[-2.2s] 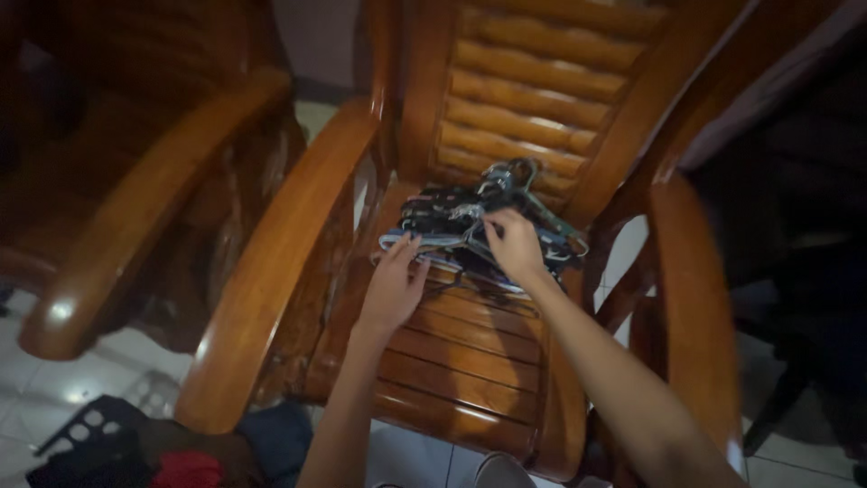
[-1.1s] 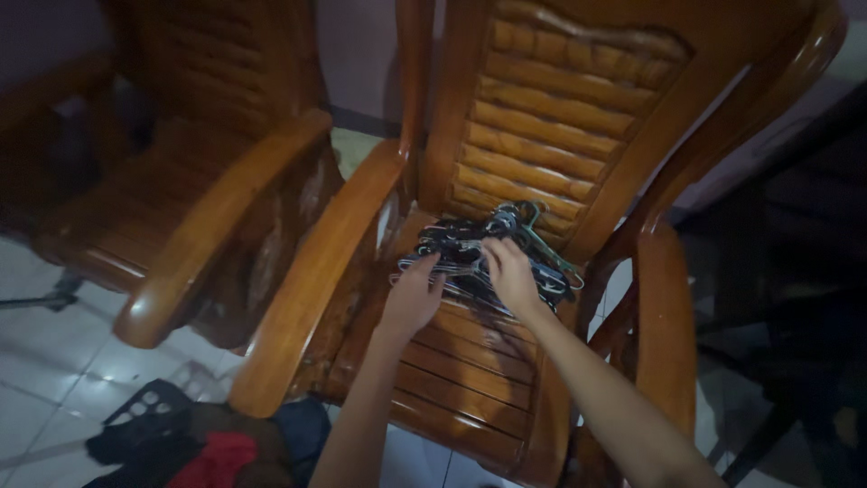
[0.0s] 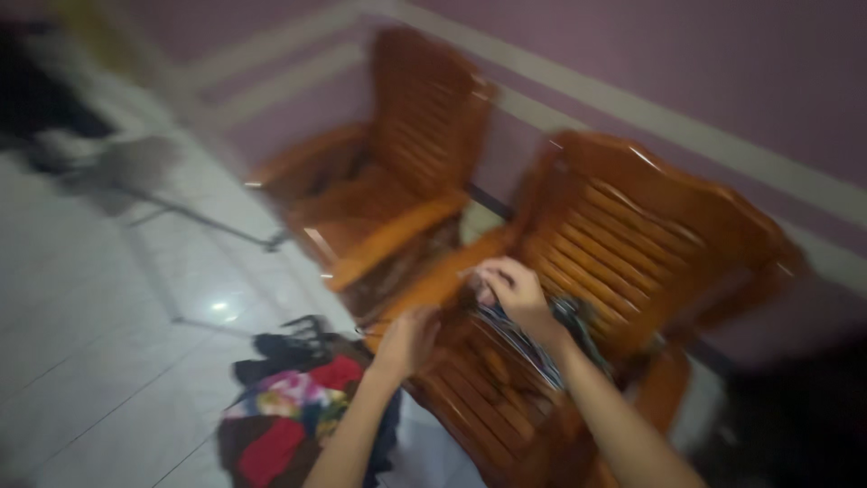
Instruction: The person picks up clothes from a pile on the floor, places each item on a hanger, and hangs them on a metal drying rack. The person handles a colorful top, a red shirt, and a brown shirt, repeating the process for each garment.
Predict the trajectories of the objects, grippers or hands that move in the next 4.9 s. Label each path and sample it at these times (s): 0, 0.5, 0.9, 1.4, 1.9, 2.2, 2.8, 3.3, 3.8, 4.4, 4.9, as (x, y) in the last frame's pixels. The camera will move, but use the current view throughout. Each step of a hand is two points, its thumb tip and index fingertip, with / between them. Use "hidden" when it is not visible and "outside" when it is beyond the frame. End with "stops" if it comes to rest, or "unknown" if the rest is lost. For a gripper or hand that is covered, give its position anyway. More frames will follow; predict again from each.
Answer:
black wire hanger with silver hook: (499, 312) (204, 437) outside (50, 357) (99, 316) (97, 348) (189, 431) (268, 431) (278, 440) (217, 467) outside
colorful tie-dye top: (284, 401) (284, 401) (284, 401) (284, 401) (284, 401) (284, 401) (284, 401) (284, 401) (330, 412) (148, 411) (167, 396)
left hand: (436, 335)/(434, 315) (152, 463)/(162, 451) outside (8, 375)/(23, 367) (73, 305)/(89, 298) (89, 332)/(107, 328) (140, 387)/(154, 384) (267, 400)/(273, 383) (300, 418)/(305, 415) (173, 394)/(189, 394) (83, 333)/(94, 346)
right hand: (486, 276)/(477, 273) (215, 438)/(230, 428) outside (61, 349)/(75, 354) (118, 312)/(133, 307) (104, 346)/(117, 340) (192, 433)/(200, 428) (275, 435)/(278, 430) (285, 439)/(289, 436) (218, 434)/(234, 418) (261, 430)/(275, 430)

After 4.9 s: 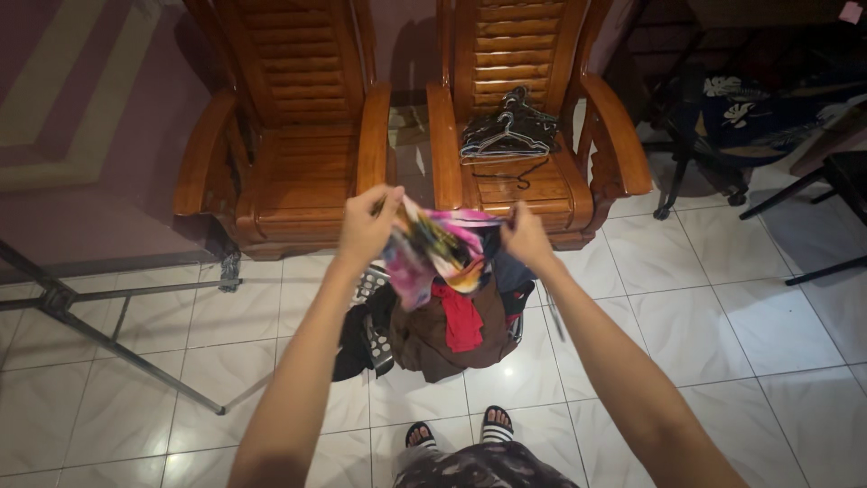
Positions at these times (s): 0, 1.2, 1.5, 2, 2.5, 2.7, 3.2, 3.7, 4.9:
black wire hanger with silver hook: (531, 258) (523, 216) (549, 221) (507, 219) (478, 218) (472, 216) (483, 192) (449, 205) (461, 203)
colorful tie-dye top: (440, 247) (439, 290) (436, 284) (453, 262) (461, 281) (460, 285) (456, 274) (462, 263) (477, 265)
left hand: (402, 191)/(408, 204) (418, 232)/(427, 240) (395, 215)/(412, 225) (430, 197)/(432, 194) (424, 214)/(413, 202) (447, 220)/(446, 211) (438, 198)/(439, 191) (375, 216)/(376, 206) (386, 219)/(395, 204)
right hand: (504, 222)/(511, 215) (508, 203)/(506, 207) (535, 205)/(533, 206) (506, 207)/(505, 207) (486, 204)/(487, 207) (485, 195)/(489, 192) (461, 250)/(470, 248) (523, 204)/(519, 202) (541, 189)/(539, 192)

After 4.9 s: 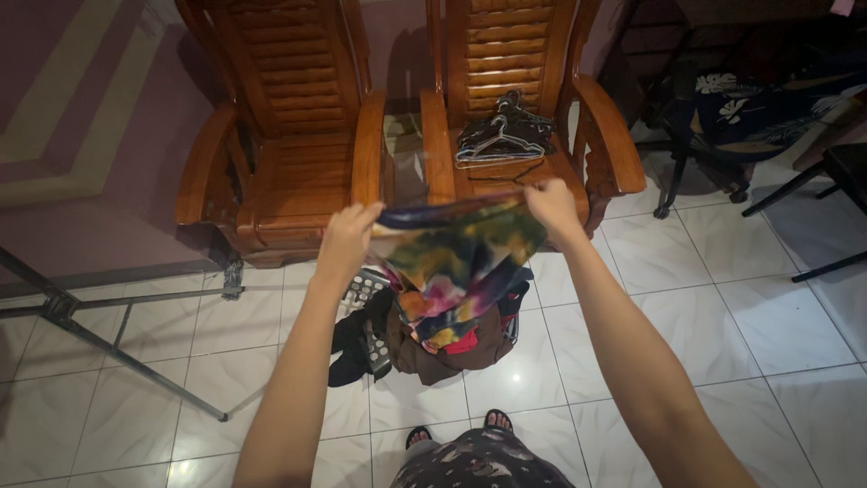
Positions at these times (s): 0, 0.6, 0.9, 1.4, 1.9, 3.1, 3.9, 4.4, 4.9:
black wire hanger with silver hook: (447, 205) (465, 220) (451, 209) (423, 182) (453, 176) (450, 180) (438, 174) (439, 167) (428, 168)
colorful tie-dye top: (451, 264) (456, 277) (452, 276) (444, 264) (452, 264) (438, 266) (436, 264) (434, 255) (431, 256)
left hand: (371, 223)/(380, 207) (385, 236)/(397, 220) (392, 219)/(401, 207) (367, 191)/(371, 180) (379, 202)/(375, 196) (378, 197)/(378, 192) (359, 196)/(363, 187) (350, 183)/(357, 177) (348, 186)/(349, 179)
right hand: (528, 189)/(527, 193) (541, 192)/(534, 186) (506, 189)/(495, 190) (524, 181)/(534, 161) (504, 161)/(493, 147) (494, 183)/(484, 163) (491, 167)/(480, 152) (503, 145)/(494, 131) (491, 153)/(477, 150)

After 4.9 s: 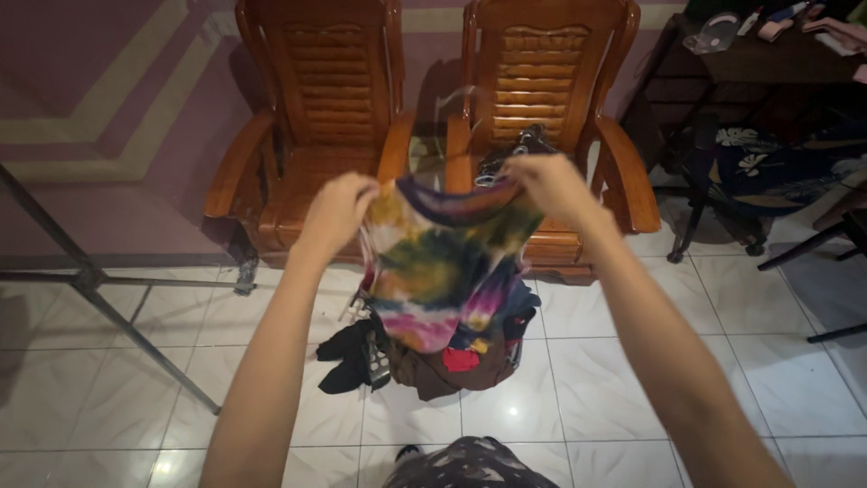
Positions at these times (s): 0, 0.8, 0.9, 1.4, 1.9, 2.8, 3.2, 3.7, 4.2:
black wire hanger with silver hook: (452, 182) (447, 194) (419, 192) (148, 272) outside outside outside outside outside
colorful tie-dye top: (447, 264) (452, 279) (432, 278) (258, 331) (33, 480) outside outside outside outside
left hand: (376, 190)/(378, 184) (388, 214)/(379, 205) (363, 214)/(356, 200) (84, 323)/(84, 322) outside outside outside outside outside
right hand: (513, 173)/(500, 169) (499, 189)/(487, 177) (471, 183)/(459, 172) (210, 219)/(192, 216) outside outside outside outside outside

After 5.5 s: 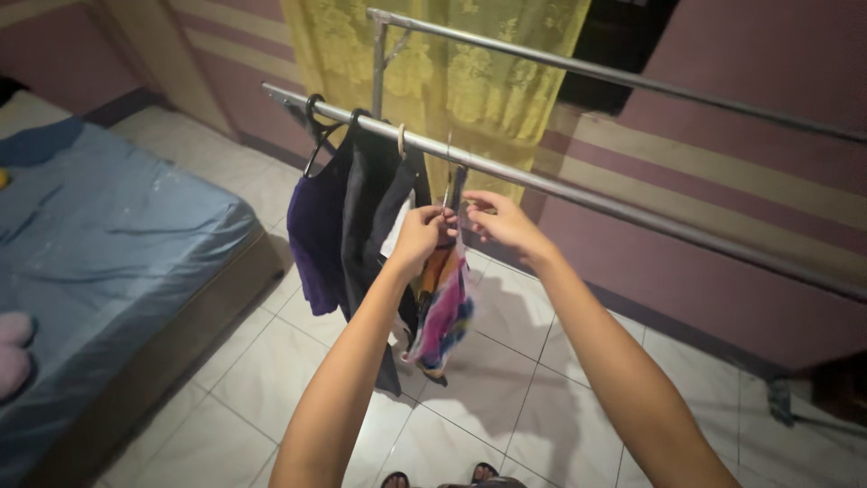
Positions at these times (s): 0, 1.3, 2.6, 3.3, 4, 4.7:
black wire hanger with silver hook: (447, 217) (413, 201) hidden hidden hidden hidden
colorful tie-dye top: (440, 305) (396, 293) hidden hidden hidden hidden
left hand: (444, 217)/(454, 216) (467, 224)/(475, 210) outside outside unknown
right hand: (470, 214)/(463, 197) (524, 248)/(539, 223) outside unknown

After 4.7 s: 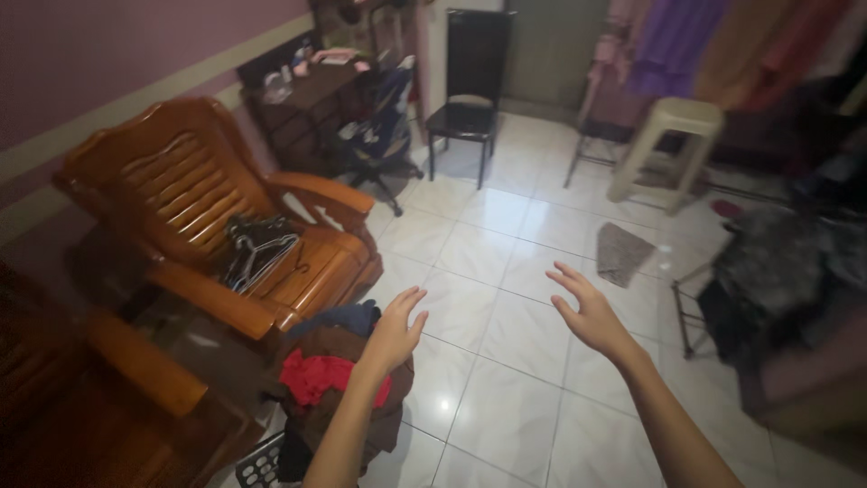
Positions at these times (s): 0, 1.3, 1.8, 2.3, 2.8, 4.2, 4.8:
tan wire hanger: hidden hidden (282, 234) (282, 234) (268, 232) (270, 206) (354, 279)
left hand: (425, 313)/(423, 291) (301, 140)/(288, 136) (265, 149)/(254, 147) (259, 197)/(250, 197) (256, 220)/(247, 219) (275, 180)/(269, 186) (386, 236)/(382, 248)
right hand: (553, 298)/(547, 272) (352, 91)/(340, 83) (300, 107)/(289, 104) (268, 171)/(265, 171) (255, 214)/(249, 212) (259, 162)/(255, 172) (343, 240)/(342, 254)

